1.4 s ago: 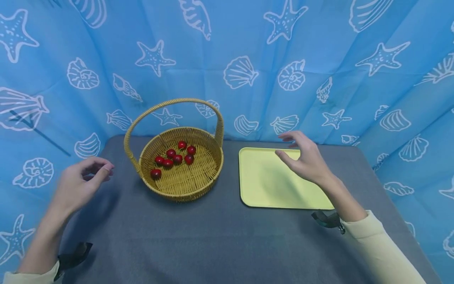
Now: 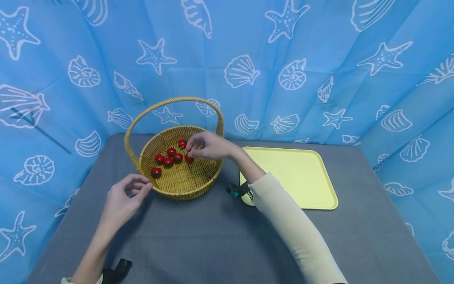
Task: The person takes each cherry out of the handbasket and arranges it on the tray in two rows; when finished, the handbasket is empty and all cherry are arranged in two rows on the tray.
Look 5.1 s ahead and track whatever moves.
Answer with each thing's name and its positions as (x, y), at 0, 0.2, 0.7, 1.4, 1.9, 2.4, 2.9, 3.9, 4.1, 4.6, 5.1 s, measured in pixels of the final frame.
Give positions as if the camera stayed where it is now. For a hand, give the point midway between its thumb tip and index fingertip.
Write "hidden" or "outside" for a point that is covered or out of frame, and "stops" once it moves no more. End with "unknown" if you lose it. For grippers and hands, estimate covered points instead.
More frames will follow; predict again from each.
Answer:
red cherry: (189, 158) (189, 158) (189, 158) (186, 161) (186, 164) (183, 159) (191, 152) (248, 142) (255, 143) (257, 148) (252, 153)
right hand: (193, 153) (191, 152) (190, 155) (189, 162) (190, 163) (188, 159) (194, 152) (252, 144) (257, 144) (261, 149) (256, 155)

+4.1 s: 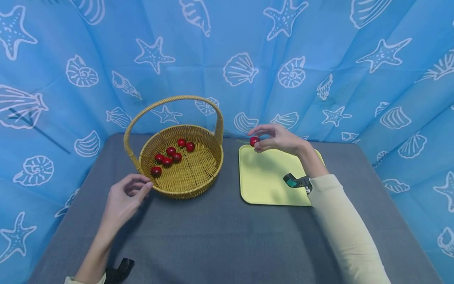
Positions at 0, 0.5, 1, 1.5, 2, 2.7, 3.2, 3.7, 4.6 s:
red cherry: (255, 141) (257, 146) (251, 151) stops
right hand: (257, 142) (260, 147) (255, 154) (255, 154) (256, 149) (244, 145) (218, 149) (191, 145) (189, 146)

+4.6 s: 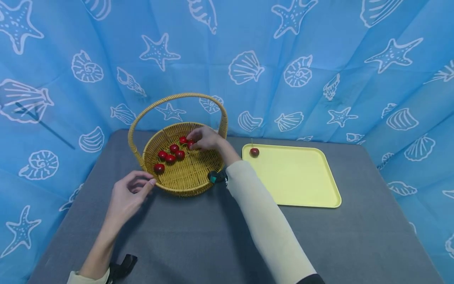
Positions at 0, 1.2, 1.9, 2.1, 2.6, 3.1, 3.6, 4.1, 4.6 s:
red cherry: (192, 144) (189, 139) (218, 146) (231, 146) (260, 143) (269, 150) stops
right hand: (193, 144) (190, 142) (221, 149) (234, 149) (264, 145) (273, 152) (271, 153) (272, 150) (258, 145)

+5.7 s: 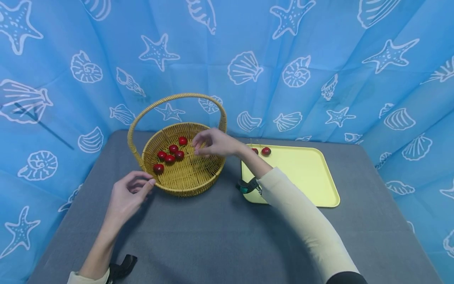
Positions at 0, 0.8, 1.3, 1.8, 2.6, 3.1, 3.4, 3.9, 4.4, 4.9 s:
red cherry: (179, 155) (179, 155) (178, 154) (180, 153) (186, 142) (204, 140) (234, 139) (275, 143) (280, 152) (279, 152)
right hand: (198, 151) (184, 148) (182, 153) (183, 155) (188, 143) (209, 142) (239, 142) (279, 145) (284, 154) (284, 153)

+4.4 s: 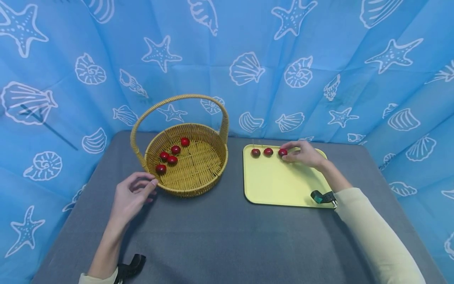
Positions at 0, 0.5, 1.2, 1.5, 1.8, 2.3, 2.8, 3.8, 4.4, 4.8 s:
right hand: (286, 154) (286, 154) (279, 146) (268, 144) (254, 146) (221, 150) (192, 152) (177, 154) (176, 161) (177, 164)

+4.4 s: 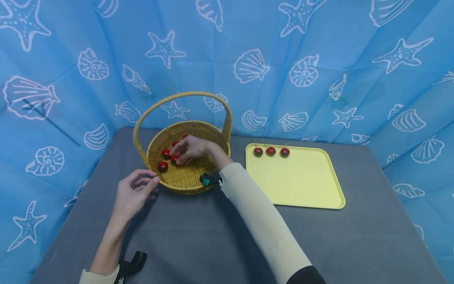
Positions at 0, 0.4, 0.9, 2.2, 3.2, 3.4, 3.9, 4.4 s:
red cherry: (175, 159) (176, 160) (181, 155) (215, 146) (295, 146) (298, 149) (296, 152) (297, 154)
right hand: (178, 159) (179, 162) (184, 156) (219, 147) (298, 147) (301, 151) stops

